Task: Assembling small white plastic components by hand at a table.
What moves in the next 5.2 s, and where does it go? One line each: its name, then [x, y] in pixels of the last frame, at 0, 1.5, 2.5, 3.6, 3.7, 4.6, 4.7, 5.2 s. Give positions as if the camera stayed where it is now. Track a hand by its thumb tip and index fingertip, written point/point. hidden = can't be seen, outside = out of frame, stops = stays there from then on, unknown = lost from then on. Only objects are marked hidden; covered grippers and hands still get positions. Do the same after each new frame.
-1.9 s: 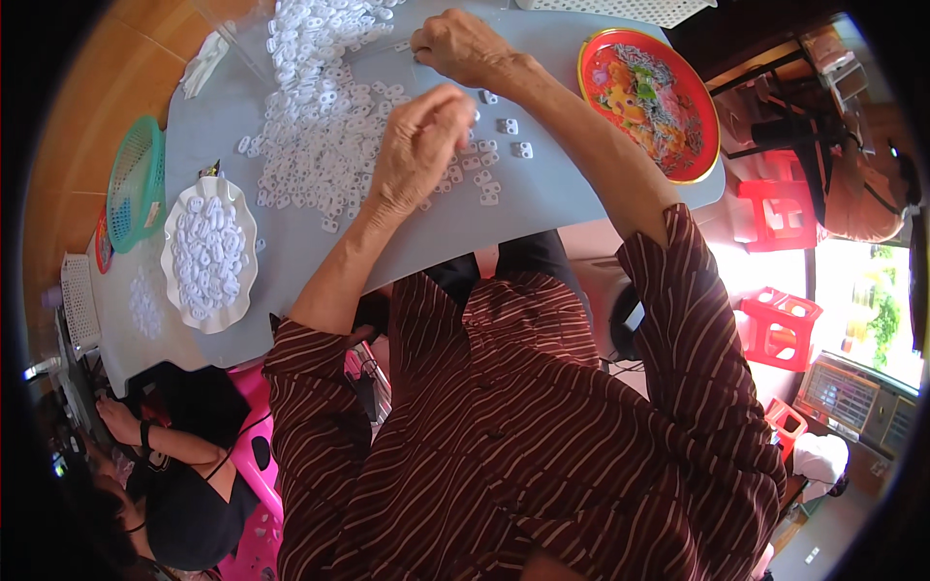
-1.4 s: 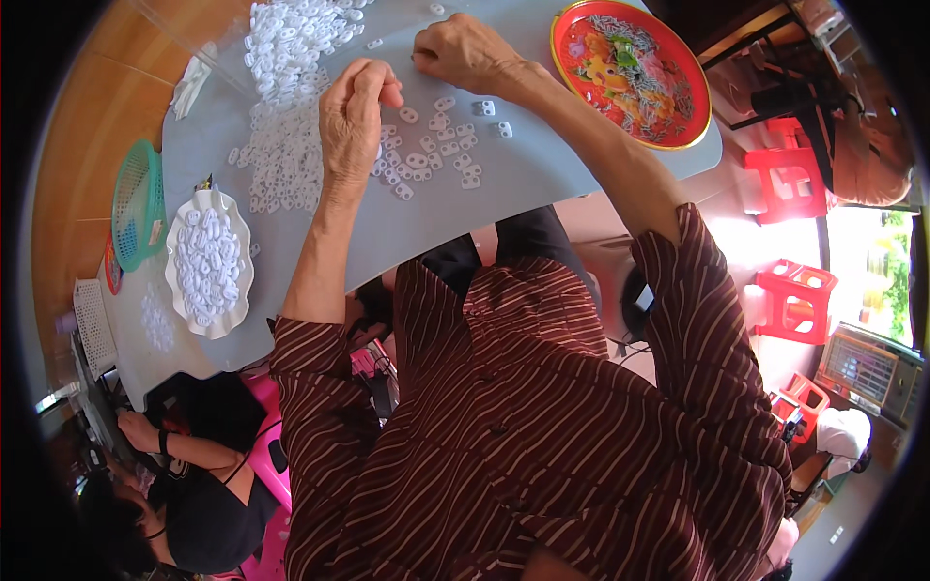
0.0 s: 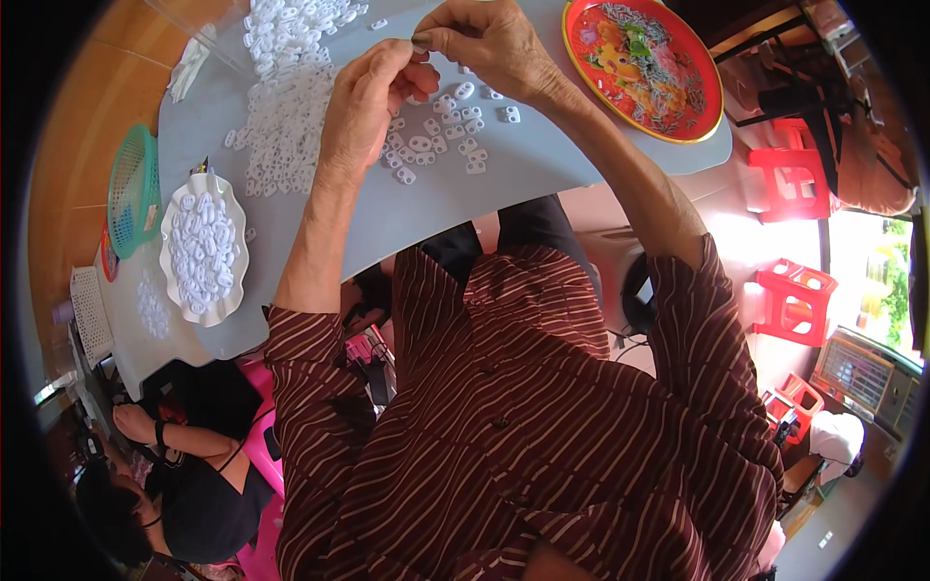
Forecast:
white plastic two-hole base: [418, 51] [389, 50] [355, 51] [386, 57] [386, 58] [448, 76] [455, 80] [456, 86]
left hand: [397, 43]/[424, 62] [381, 50]/[395, 50] [353, 48]/[363, 46] [379, 58]/[390, 59] [379, 58]/[390, 59] [435, 74]/[447, 79] [445, 80]/[450, 86] [447, 86]/[452, 91]
right hand: [425, 39]/[423, 37] [464, 56]/[462, 50] [448, 132]/[448, 128] [596, 53]/[597, 53] [594, 53]/[596, 53] [474, 86]/[469, 84] [474, 81]/[465, 70] [479, 87]/[472, 69]

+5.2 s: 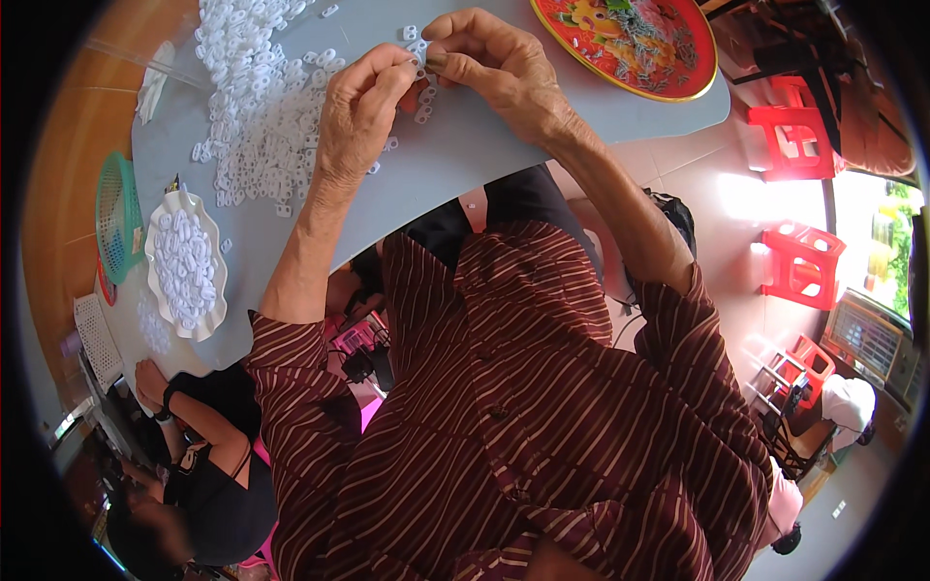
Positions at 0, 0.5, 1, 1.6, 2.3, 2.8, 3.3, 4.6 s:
white plastic two-hole base: [416, 62] [415, 62] [416, 62] [422, 61] [428, 58] [429, 57] [451, 44] [433, 64]
left hand: [405, 63]/[413, 67] [411, 66]/[414, 72] [413, 64]/[418, 70] [419, 66]/[423, 75] [422, 65]/[429, 69] [410, 57]/[417, 61] [355, 41]/[362, 29] [406, 40]/[416, 33]
right hand: [438, 60]/[431, 42] [440, 68]/[431, 41] [441, 63]/[434, 38] [436, 61]/[429, 61] [441, 50]/[437, 59] [437, 60]/[438, 65] [455, 48]/[450, 57] [442, 73]/[438, 41]

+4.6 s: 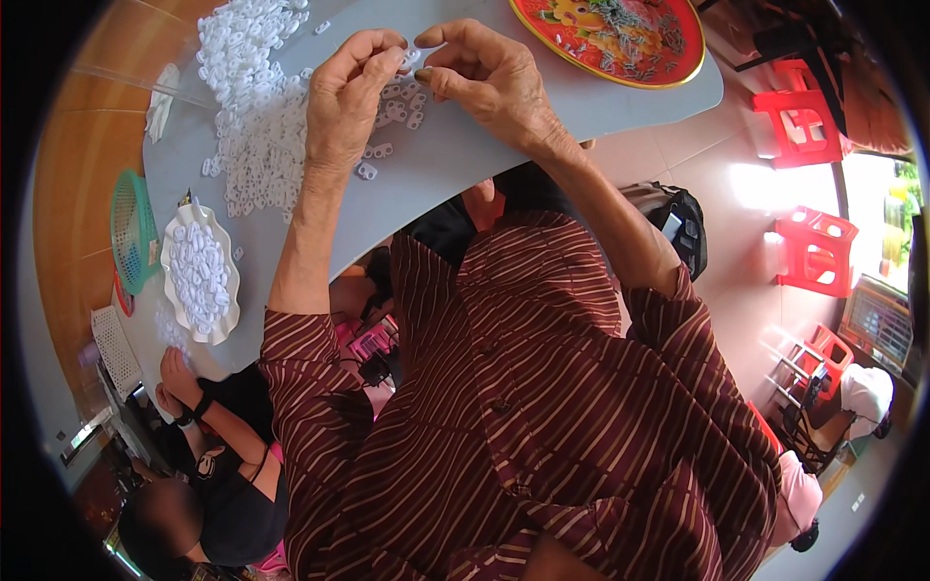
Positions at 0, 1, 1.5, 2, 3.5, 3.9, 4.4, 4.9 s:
white oval plastic cap: [405, 61] [419, 53] [417, 59] [412, 64] [419, 62] [418, 68] [421, 79] [426, 79]
left hand: [392, 50]/[402, 42] [405, 54]/[414, 62] [405, 54]/[405, 69] [398, 56]/[400, 69] [406, 57]/[405, 66] [403, 59]/[403, 67] [405, 70]/[403, 72] [410, 70]/[413, 76]
right hand: [429, 78]/[424, 49] [436, 62]/[431, 45] [431, 74]/[426, 49] [416, 84]/[415, 56] [425, 77]/[418, 56] [413, 91]/[416, 60] [414, 102]/[421, 80] [419, 95]/[427, 79]

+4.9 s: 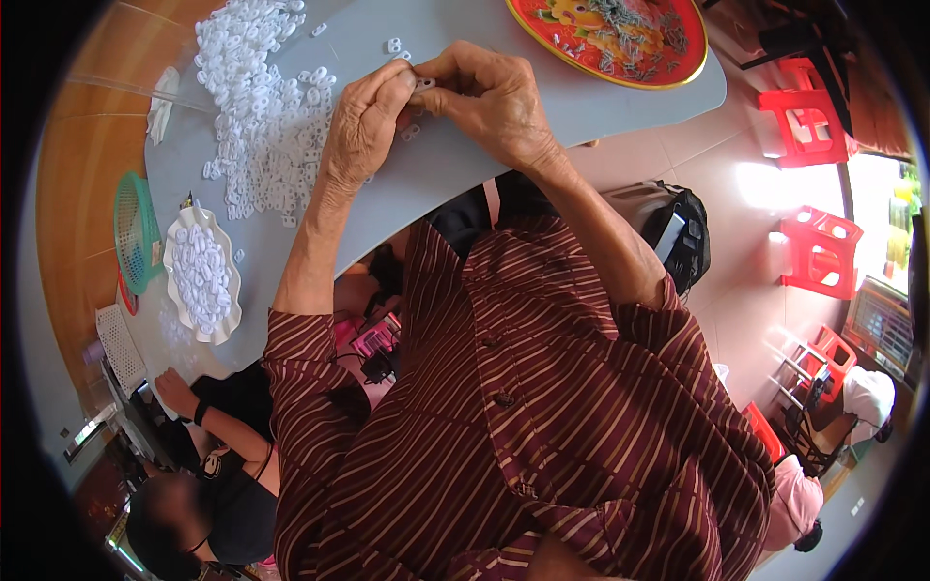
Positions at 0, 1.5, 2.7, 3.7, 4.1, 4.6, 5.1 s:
white plastic two-hole base: hidden hidden [365, 69] [353, 85] [375, 92] [379, 95] [386, 91]
left hand: [407, 72]/[411, 77] [421, 104]/[431, 120] [357, 70]/[367, 74] [344, 87]/[355, 83] [361, 94]/[375, 94] [366, 96]/[379, 95] [372, 93]/[385, 92]
right hand: [417, 98]/[424, 81] [342, 63]/[338, 59] [372, 53]/[370, 61] outside [602, 9]/[604, 6] [572, 6]/[582, 10] [573, 4]/outside

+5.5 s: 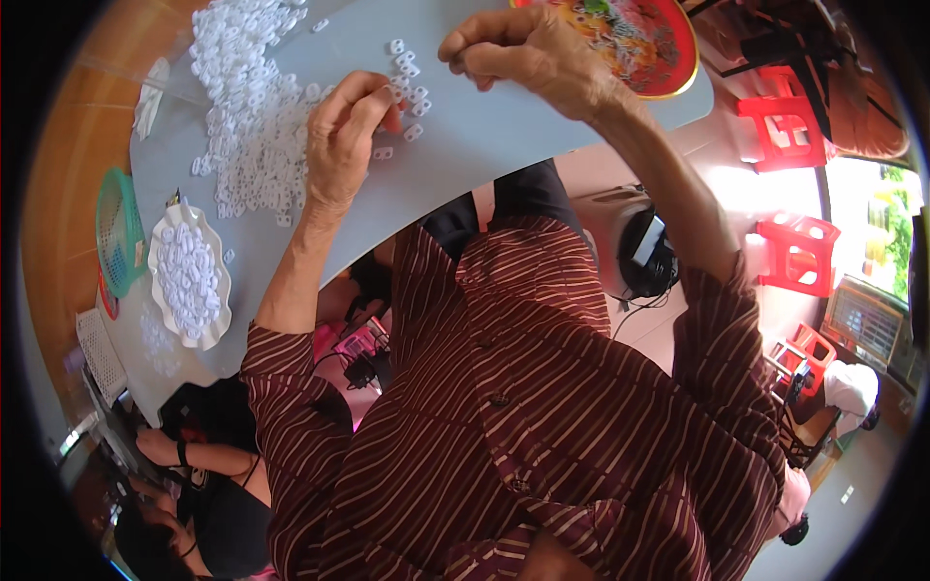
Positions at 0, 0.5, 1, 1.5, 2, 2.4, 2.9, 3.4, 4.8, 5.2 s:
white plastic two-hole base: [397, 90] [400, 97] [402, 90] [403, 94] [407, 89] [400, 90] [404, 83] [430, 78] [429, 80] [431, 71]
left hand: [379, 91]/[392, 97] [386, 93]/[396, 104] [394, 95]/[398, 101] [399, 95]/[401, 102] [403, 92]/[406, 98] [398, 96]/[405, 102] [400, 94]/[407, 100] [391, 84]/[392, 82] [379, 94]/[381, 74] [417, 89]/[419, 61]
right hand: [463, 58]/[453, 59] [414, 79]/[408, 84] [411, 80]/[403, 64] [413, 95]/[405, 70] [414, 77]/[409, 76] [411, 80]/[414, 84] [411, 76]/[411, 84] [431, 80]/[432, 86] [436, 83]/[432, 85] [441, 73]/[432, 69]

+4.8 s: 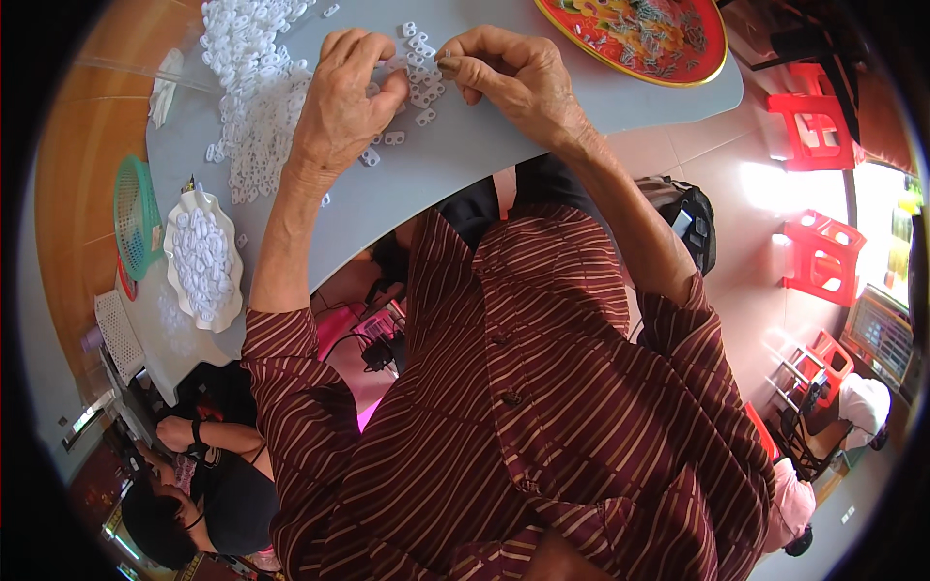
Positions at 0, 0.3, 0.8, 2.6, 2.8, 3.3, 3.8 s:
white oval plastic cap: hidden [420, 55] hidden [446, 46] [447, 43] [443, 48] [443, 53]
left hand: [390, 77]/[391, 56] [428, 71]/[430, 42] [427, 57]/[431, 50] [437, 38]/[441, 60] [440, 41]/[443, 63] [428, 40]/[429, 60] [431, 43]/[431, 58]
right hand: [447, 65]/[444, 67] [451, 53]/[443, 50] [452, 57]/[444, 56] [462, 62]/[461, 33] [463, 60]/[461, 33] [461, 63]/[456, 36] [443, 77]/[442, 44]

